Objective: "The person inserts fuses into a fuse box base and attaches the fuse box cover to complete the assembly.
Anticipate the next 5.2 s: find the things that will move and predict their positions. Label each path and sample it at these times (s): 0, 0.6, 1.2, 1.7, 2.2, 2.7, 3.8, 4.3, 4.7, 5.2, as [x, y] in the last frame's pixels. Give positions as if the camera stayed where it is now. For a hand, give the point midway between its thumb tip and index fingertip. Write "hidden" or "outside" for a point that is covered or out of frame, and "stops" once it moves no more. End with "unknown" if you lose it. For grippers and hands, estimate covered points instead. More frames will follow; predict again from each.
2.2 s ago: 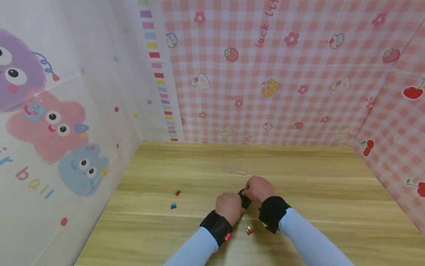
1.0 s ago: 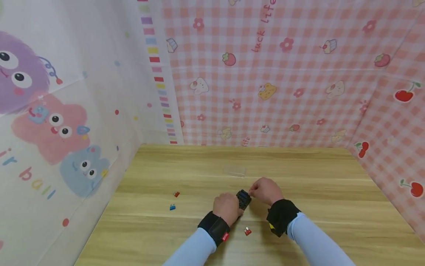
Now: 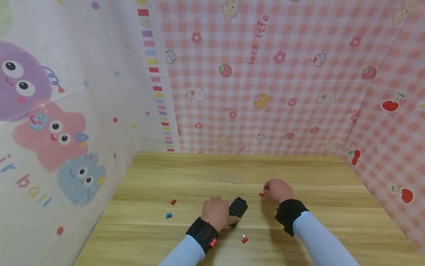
red blade fuse: [262, 195] [262, 195] [260, 194] [260, 196] hidden hidden hidden hidden [250, 195] [243, 193]
right hand: [261, 189] [261, 192] [258, 193] [258, 194] [260, 193] [260, 194] [258, 194] [252, 193] [247, 193] [240, 194]

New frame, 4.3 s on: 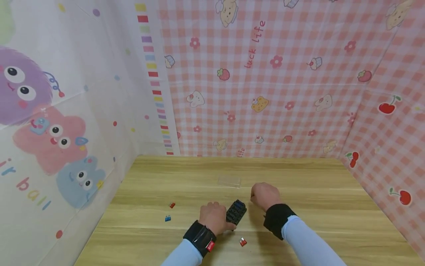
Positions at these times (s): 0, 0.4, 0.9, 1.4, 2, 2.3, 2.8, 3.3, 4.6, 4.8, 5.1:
red blade fuse: hidden [249, 198] [241, 196] [240, 198] [237, 202] stops
right hand: [250, 196] [246, 195] [239, 196] [237, 197] [235, 200] [234, 201] stops

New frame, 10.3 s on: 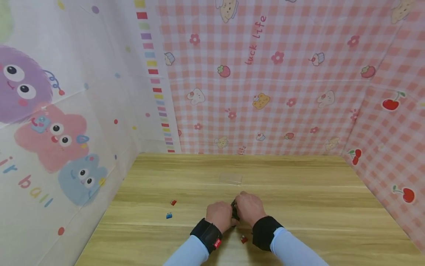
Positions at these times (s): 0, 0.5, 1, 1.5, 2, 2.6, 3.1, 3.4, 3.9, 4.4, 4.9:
red blade fuse: [244, 239] [244, 239] [244, 239] [244, 239] [244, 239] [244, 239] [244, 239] [243, 237] [242, 233] [242, 230] hidden
right hand: [236, 204] [235, 204] [236, 206] [241, 206] [242, 207] [241, 213] [241, 226] [240, 234] [241, 234] [242, 228] [241, 227]

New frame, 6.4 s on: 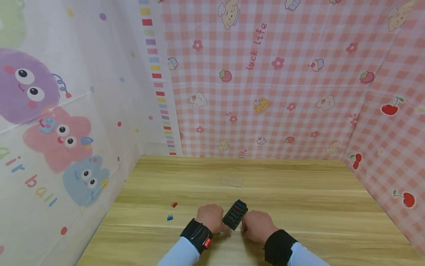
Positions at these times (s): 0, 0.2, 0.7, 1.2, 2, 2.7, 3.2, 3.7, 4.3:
right hand: [244, 229] [244, 228] [244, 223] [242, 212] [239, 203] [237, 202] [236, 203] [233, 204] [233, 205]

